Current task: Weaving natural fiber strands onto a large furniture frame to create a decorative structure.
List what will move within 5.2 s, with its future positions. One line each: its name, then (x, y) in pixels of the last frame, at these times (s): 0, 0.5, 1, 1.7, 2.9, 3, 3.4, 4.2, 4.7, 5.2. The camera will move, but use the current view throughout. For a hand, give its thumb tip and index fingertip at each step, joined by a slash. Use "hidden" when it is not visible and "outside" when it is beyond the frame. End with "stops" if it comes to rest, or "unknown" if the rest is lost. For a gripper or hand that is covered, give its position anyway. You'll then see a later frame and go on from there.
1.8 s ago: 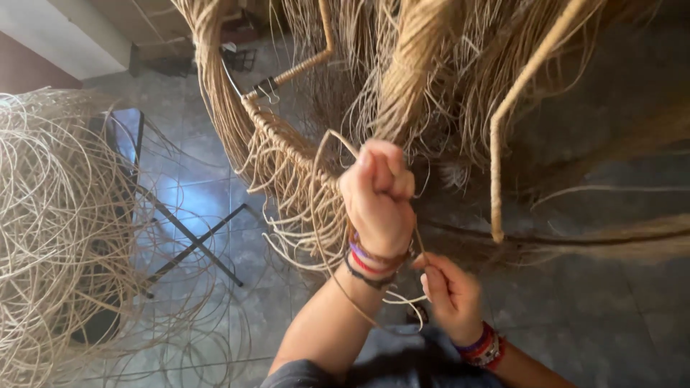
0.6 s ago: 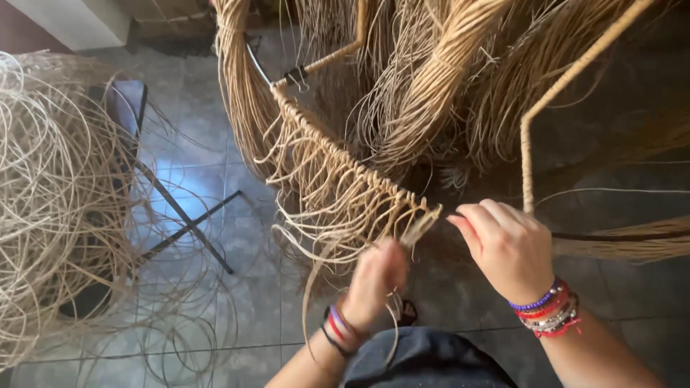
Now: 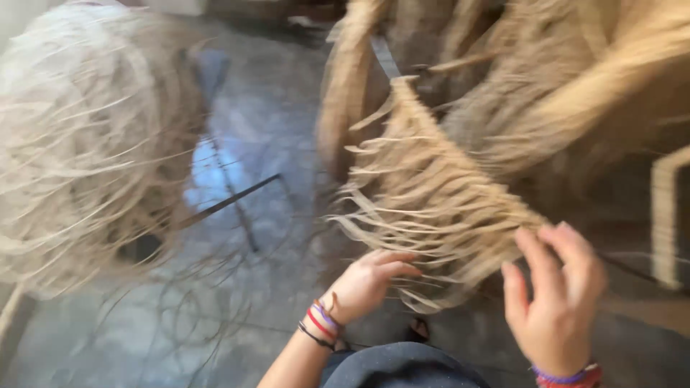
thin tan fiber strand: hidden hidden hidden (79, 126) (102, 101) (131, 113) (128, 127) (155, 132) (179, 123) (162, 136)
left hand: (378, 285)/(418, 275) (156, 282)/(173, 273) (17, 202)/(24, 189) (24, 158)/(26, 147) (114, 138)/(123, 117) (57, 112)/(62, 84) (141, 144)/(145, 157) (185, 151)/(186, 169) (84, 97)/(90, 92) (68, 92)/(104, 93)
right hand: (511, 264)/(522, 236) (209, 307)/(190, 284) (69, 198)/(36, 185) (88, 128)/(86, 128) (98, 93)/(111, 109) (128, 107)/(141, 118) (113, 94)/(122, 108) (136, 126)/(142, 140) (195, 125)/(197, 139) (178, 149)/(188, 161)

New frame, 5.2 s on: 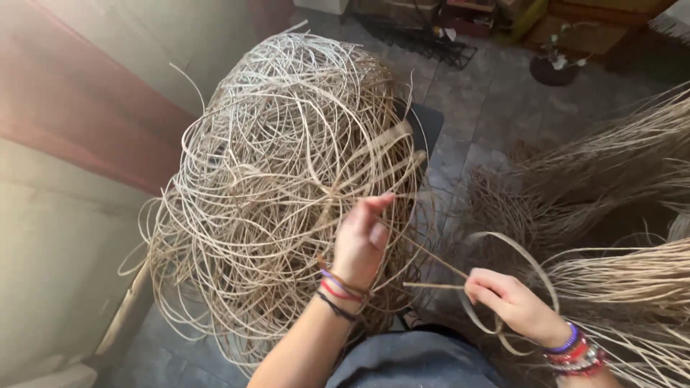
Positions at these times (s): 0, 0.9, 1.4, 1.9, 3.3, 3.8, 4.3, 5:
thin tan fiber strand: (470, 282) (431, 252) (441, 269) (448, 281) outside outside outside outside
left hand: (367, 204)/(392, 202) (390, 213)/(423, 217) (407, 240)/(432, 240) (423, 260)/(446, 257) outside outside outside outside
right hand: (469, 287)/(478, 304) (442, 261)/(440, 279) (439, 271)/(435, 290) (450, 279)/(453, 300) outside outside outside outside

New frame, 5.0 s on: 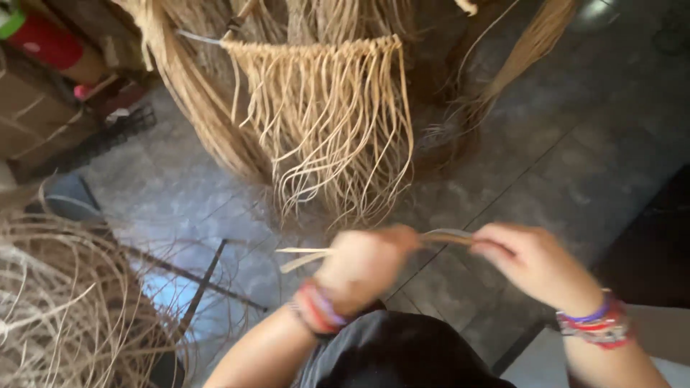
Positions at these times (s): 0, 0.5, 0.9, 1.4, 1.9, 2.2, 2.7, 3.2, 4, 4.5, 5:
thin tan fiber strand: (453, 238) (449, 183) (455, 136) (445, 114) (426, 107) (423, 104) (417, 97) (474, 43) (447, 47) (451, 45) (447, 72)
left hand: (404, 247)/(407, 248) (436, 197)/(417, 199) (455, 156)/(431, 109) (465, 134)/(431, 106) (455, 116)/(420, 96) (395, 122)/(390, 126) (379, 110)/(377, 117) (449, 74)/(447, 68) (488, 71)/(476, 82) (431, 27)/(412, 31) (410, 129)/(404, 147)
right hand: (477, 251)/(470, 248) (459, 184)/(457, 189) (447, 149)/(460, 149) (445, 134)/(455, 130) (434, 122)/(437, 121) (455, 89)/(453, 97) (459, 86)/(465, 85) outside (473, 80)/(454, 88) (465, 53)/(455, 53) (455, 75)/(456, 89)

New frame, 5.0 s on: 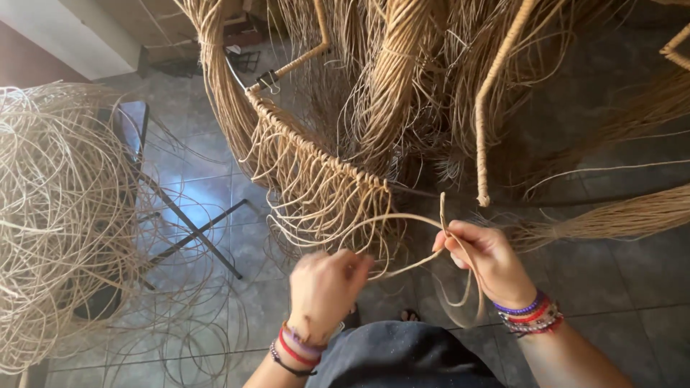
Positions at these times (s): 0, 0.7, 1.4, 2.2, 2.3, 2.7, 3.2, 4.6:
thin tan fiber strand: (442, 228) (447, 230) (445, 233) (432, 239) (431, 241) (399, 206) (404, 211) (405, 213)
left hand: (370, 261)/(356, 272) (326, 199)/(331, 192) (401, 215)/(419, 205) (367, 208)/(375, 188) (410, 216)/(416, 190) (392, 243)/(405, 219) (370, 149)/(380, 193) (385, 252)/(399, 278)
right hand: (448, 238)/(442, 250) (452, 240)/(441, 244) (448, 240)/(435, 251) (434, 242)/(413, 248) (431, 244)/(413, 251) (407, 226)/(416, 252) (418, 235)/(423, 227) (407, 267)/(402, 253)

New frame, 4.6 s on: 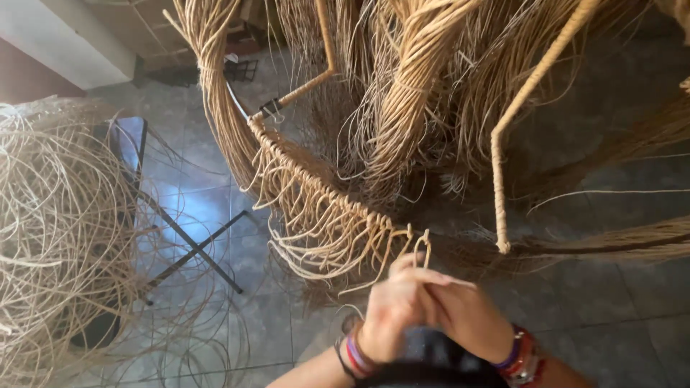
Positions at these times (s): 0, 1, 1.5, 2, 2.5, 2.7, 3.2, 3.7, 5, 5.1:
thin tan fiber strand: (424, 250) (390, 226) hidden hidden hidden hidden hidden hidden hidden hidden
thin tan fiber strand: hidden hidden hidden outside outside outside outside (57, 267) (64, 214) (57, 211)
left hand: (408, 302)/(422, 326) (377, 268)/(381, 266) (214, 312)/(231, 302) outside outside outside outside (120, 281)/(130, 293) (135, 224)/(142, 232) (148, 231)/(163, 234)
right hand: (425, 305)/(419, 289) (436, 239)/(443, 233) (262, 334)/(240, 316) (35, 367)/(6, 359) outside outside outside (75, 234)/(77, 243) (79, 203)/(92, 207) (73, 205)/(82, 217)

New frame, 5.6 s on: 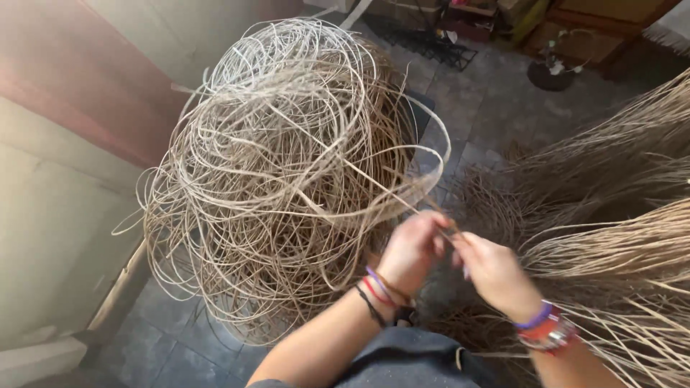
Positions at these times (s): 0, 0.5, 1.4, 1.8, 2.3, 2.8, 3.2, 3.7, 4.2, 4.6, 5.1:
thin tan fiber strand: (448, 235) (441, 231) (470, 261) (465, 255) (479, 263) (477, 270) (468, 268) (424, 285) (457, 326) (525, 377) outside
left hand: (427, 212)/(441, 219) (418, 210)/(434, 212) (409, 216)/(430, 223) (403, 208)/(420, 213) (348, 181)/(367, 183) (379, 212)/(397, 216) (372, 224)/(388, 229) (389, 257)/(410, 238) (410, 272)/(428, 286) (499, 355)/(533, 313) (565, 364)/(568, 352)
right hand: (463, 242)/(456, 253) (453, 245)/(448, 250) (478, 268)/(474, 283) (469, 262)/(465, 275) (482, 267)/(473, 281) (478, 274)/(471, 286) (469, 272)/(462, 288) (434, 290)/(429, 306) (464, 325)/(449, 324) (524, 376)/(511, 372) outside

